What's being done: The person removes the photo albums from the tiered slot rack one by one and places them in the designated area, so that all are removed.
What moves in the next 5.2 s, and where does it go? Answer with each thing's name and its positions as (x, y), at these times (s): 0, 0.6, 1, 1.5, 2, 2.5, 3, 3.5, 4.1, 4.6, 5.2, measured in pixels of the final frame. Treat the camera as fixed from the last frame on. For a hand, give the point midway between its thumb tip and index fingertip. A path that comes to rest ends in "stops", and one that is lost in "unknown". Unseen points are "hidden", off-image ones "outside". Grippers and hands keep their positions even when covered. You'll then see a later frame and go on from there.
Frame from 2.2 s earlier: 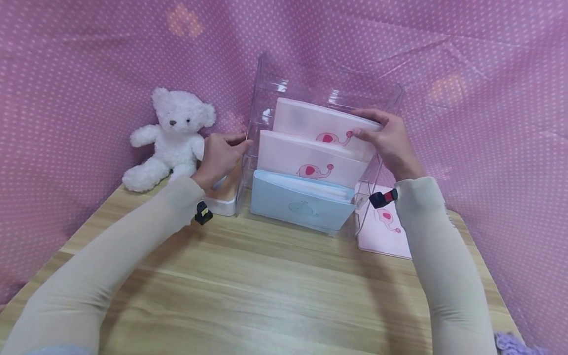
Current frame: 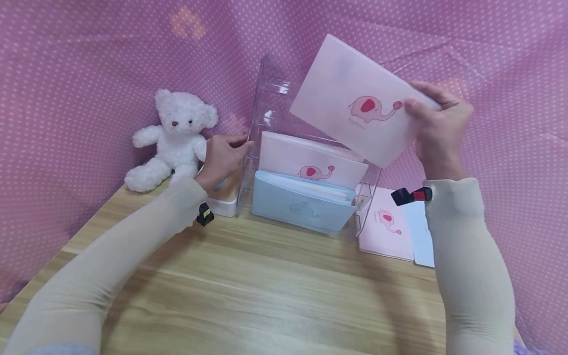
pink elephant photo albums: (359, 102) (351, 117) (340, 136) (322, 173) (305, 203) (295, 227) (281, 247) (270, 252) (254, 257) (248, 258) (238, 259)
right hand: (402, 91) (397, 109) (388, 128) (365, 155) (344, 182) (330, 205) (310, 221) (298, 225) (283, 230) (277, 231) (267, 229)

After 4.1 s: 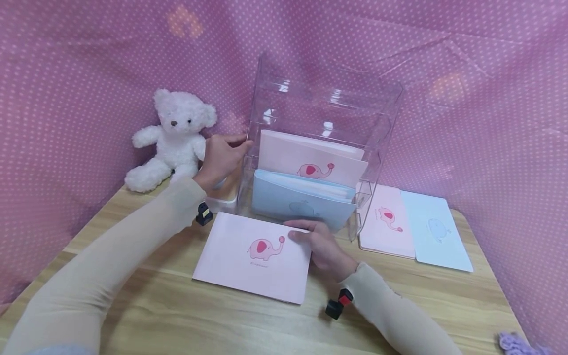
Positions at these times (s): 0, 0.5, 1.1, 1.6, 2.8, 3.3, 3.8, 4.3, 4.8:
pink elephant photo albums: (254, 256) (248, 257) (237, 258) (226, 256) (218, 259) stops
right hand: (283, 229) (276, 230) (267, 228) (256, 228) (251, 230) (255, 232) (260, 228) (274, 208) (302, 176)

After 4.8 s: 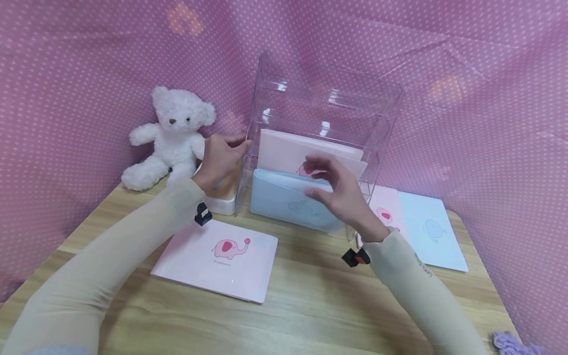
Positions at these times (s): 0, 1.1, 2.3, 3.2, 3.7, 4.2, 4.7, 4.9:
pink elephant photo albums: (304, 161) (304, 161) (309, 160) (307, 160) (306, 160) (306, 159) (310, 153) (313, 148)
right hand: (302, 176) (347, 145) (332, 154) (331, 152) (330, 151) (330, 150) (339, 144) (344, 142)

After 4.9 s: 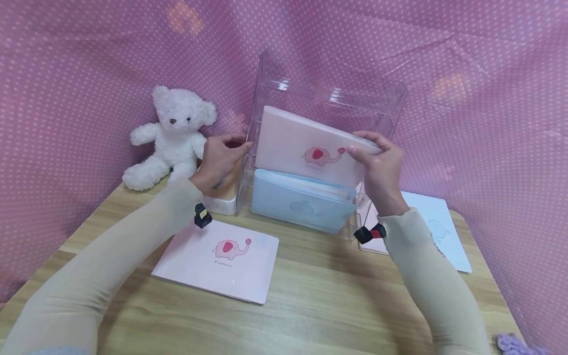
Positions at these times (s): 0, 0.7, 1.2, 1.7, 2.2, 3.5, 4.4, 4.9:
pink elephant photo albums: (314, 148) (327, 140) (340, 150) (347, 167) (344, 204) (347, 254) (338, 270) (336, 277)
right hand: (346, 141) (368, 131) (386, 142) (392, 159) (384, 188) (383, 231) (363, 241) (360, 246)

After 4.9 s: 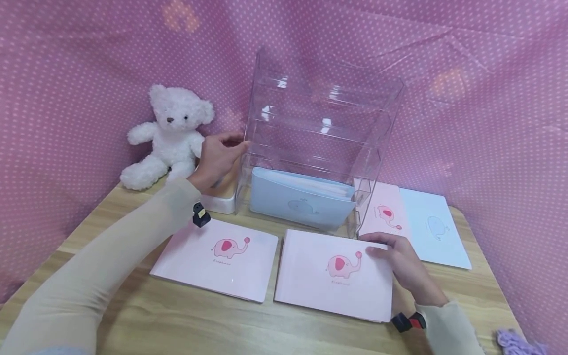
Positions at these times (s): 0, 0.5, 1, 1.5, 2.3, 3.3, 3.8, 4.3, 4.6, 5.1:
pink elephant photo albums: (335, 275) (325, 277) (320, 274) stops
right hand: (359, 243) (348, 246) (344, 243) (342, 245) (342, 250) (342, 247) (346, 237) (357, 214) (358, 202) (352, 193)

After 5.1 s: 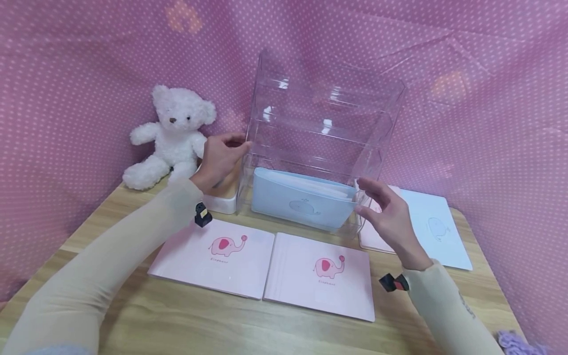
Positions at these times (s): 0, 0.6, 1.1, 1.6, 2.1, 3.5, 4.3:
right hand: (353, 193) (342, 187) (333, 185) (327, 185) (321, 188) (312, 188) (314, 185)

